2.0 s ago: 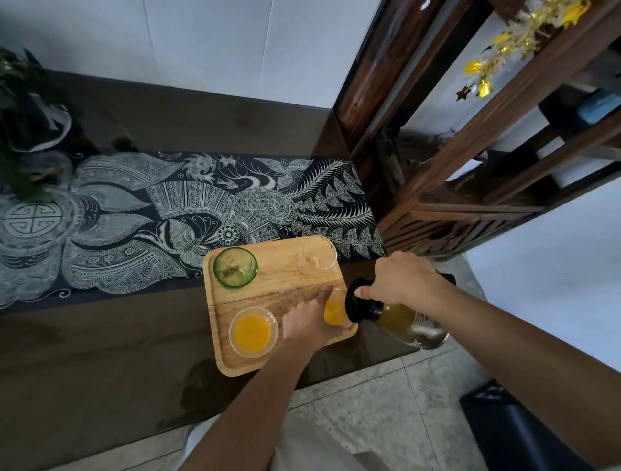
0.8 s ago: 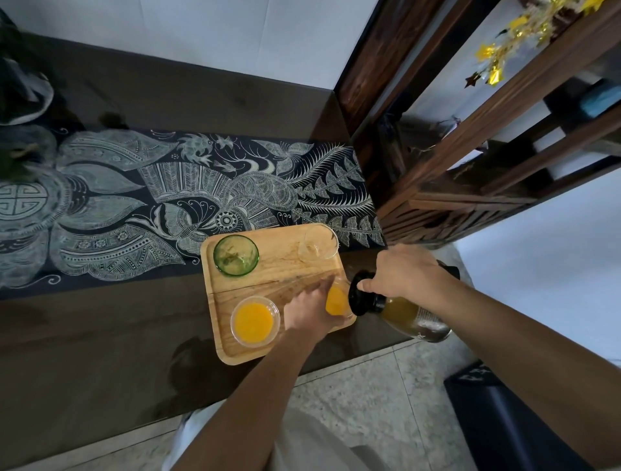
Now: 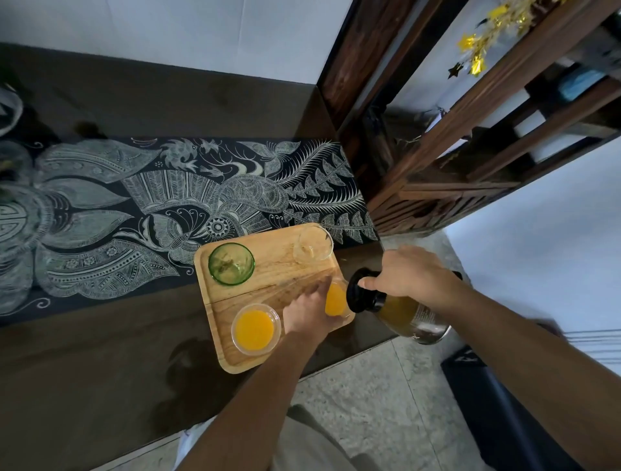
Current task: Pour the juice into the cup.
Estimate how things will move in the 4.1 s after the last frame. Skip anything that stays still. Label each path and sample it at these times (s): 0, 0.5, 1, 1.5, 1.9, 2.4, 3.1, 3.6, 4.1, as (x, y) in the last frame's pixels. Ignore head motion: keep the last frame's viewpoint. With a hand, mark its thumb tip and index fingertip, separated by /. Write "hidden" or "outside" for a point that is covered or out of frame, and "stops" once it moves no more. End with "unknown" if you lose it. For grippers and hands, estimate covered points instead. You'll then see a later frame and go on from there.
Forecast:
glass juice jug with black top: (404, 310) (398, 306) (409, 259) (385, 230) (377, 233) (371, 232) (367, 233) (364, 233) (362, 233)
left hand: (345, 317)/(327, 270) (344, 318)/(327, 269) (340, 284)/(294, 254) (339, 257)/(298, 221) (329, 256)/(297, 227) stops
right hand: (358, 278)/(392, 276) (369, 282)/(408, 286) (410, 236)/(426, 247) (355, 217)/(387, 212) (342, 221)/(370, 211) (330, 223)/(351, 206) (323, 224)/(336, 207) (319, 225)/(333, 207) (316, 225)/(328, 206)

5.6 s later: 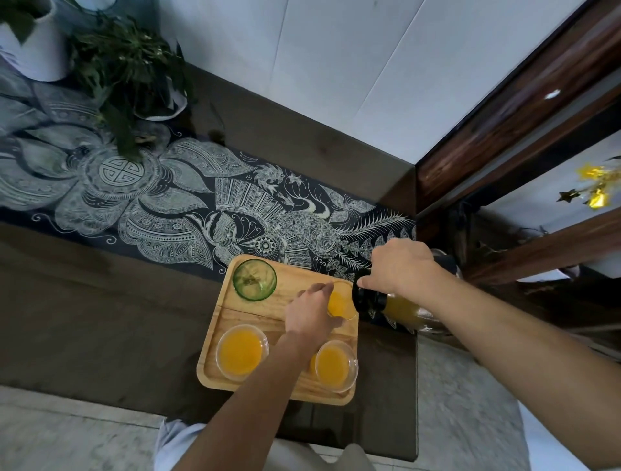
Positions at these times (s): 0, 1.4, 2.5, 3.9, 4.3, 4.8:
glass juice jug with black top: (406, 308) (413, 303) (401, 310) (303, 268) (298, 259) (294, 260)
left hand: (342, 320)/(330, 281) (342, 319)/(330, 278) (344, 321)/(329, 276) (266, 305)/(246, 253) stops
right hand: (358, 275)/(379, 261) (359, 275)/(380, 259) (363, 278)/(404, 285) (258, 261)/(288, 240) (249, 258)/(265, 236) (243, 261)/(258, 241)

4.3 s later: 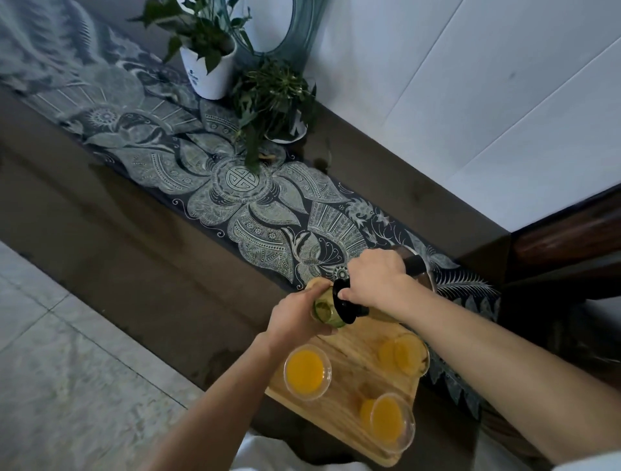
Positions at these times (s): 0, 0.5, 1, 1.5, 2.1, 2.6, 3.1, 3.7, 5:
right hand: (338, 286)/(356, 269) (333, 287)/(350, 273) (331, 286)/(347, 271) (335, 280)/(353, 269) (332, 281)/(349, 269) (331, 280)/(344, 268) (326, 281)/(341, 268) (326, 278)/(341, 261) (343, 289)/(373, 274)

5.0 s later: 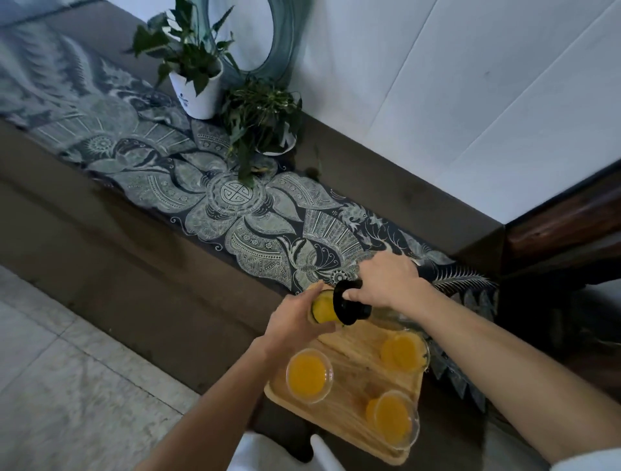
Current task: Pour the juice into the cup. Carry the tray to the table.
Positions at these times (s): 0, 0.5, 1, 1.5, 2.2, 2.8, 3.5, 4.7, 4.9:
glass juice jug with black top: (386, 309) (417, 275) (292, 276) (249, 287) (237, 287) stops
wooden tray: (351, 374) (351, 374) (351, 374) (351, 374) (351, 374) (351, 374) (346, 368) (387, 379) (404, 398)
green glass: (325, 307) (332, 309) (332, 309) (332, 309) (332, 309) (332, 309) (322, 305) (368, 291) (398, 298)
clear glass: (404, 352) (404, 352) (404, 352) (404, 352) (404, 352) (404, 352) (405, 350) (469, 369) (500, 402)
clear plastic cup: (309, 375) (309, 375) (309, 375) (309, 375) (309, 375) (309, 375) (294, 372) (323, 363) (338, 364)
clear plastic cup: (393, 418) (393, 418) (393, 418) (393, 418) (393, 418) (393, 418) (382, 419) (429, 451) outside
left hand: (339, 322)/(326, 280) (317, 248)/(322, 253) (255, 254)/(277, 265) (220, 256)/(234, 280) (199, 244)/(192, 236) (285, 334)/(286, 324) (294, 336)/(292, 326) (324, 323)/(328, 311) (347, 324)/(353, 311)
right hand: (340, 290)/(368, 275) (425, 235)/(450, 277) (282, 297)/(271, 300) (214, 311)/(213, 302) (238, 308)/(228, 321) (427, 396)/(430, 392) (411, 387)/(415, 388) (471, 419)/(477, 417) (494, 463)/(500, 460)

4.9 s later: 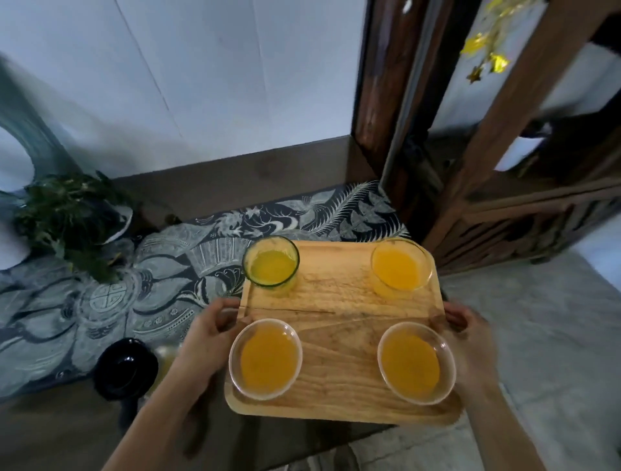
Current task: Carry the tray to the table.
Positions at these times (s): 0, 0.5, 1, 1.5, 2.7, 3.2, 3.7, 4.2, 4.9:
wooden tray: (342, 330) (438, 424) outside hidden hidden hidden hidden hidden hidden
green glass: (272, 264) (412, 299) outside hidden hidden hidden hidden hidden hidden
clear glass: (400, 267) (583, 428) hidden hidden hidden hidden hidden hidden hidden
clear plastic cup: (266, 358) (347, 386) outside hidden hidden hidden hidden hidden hidden
clear plastic cup: (415, 362) outside outside hidden hidden hidden hidden hidden hidden
left hand: (252, 321)/(249, 307) (347, 342)/(354, 323) outside unknown
right hand: (431, 311)/(437, 304) outside unknown

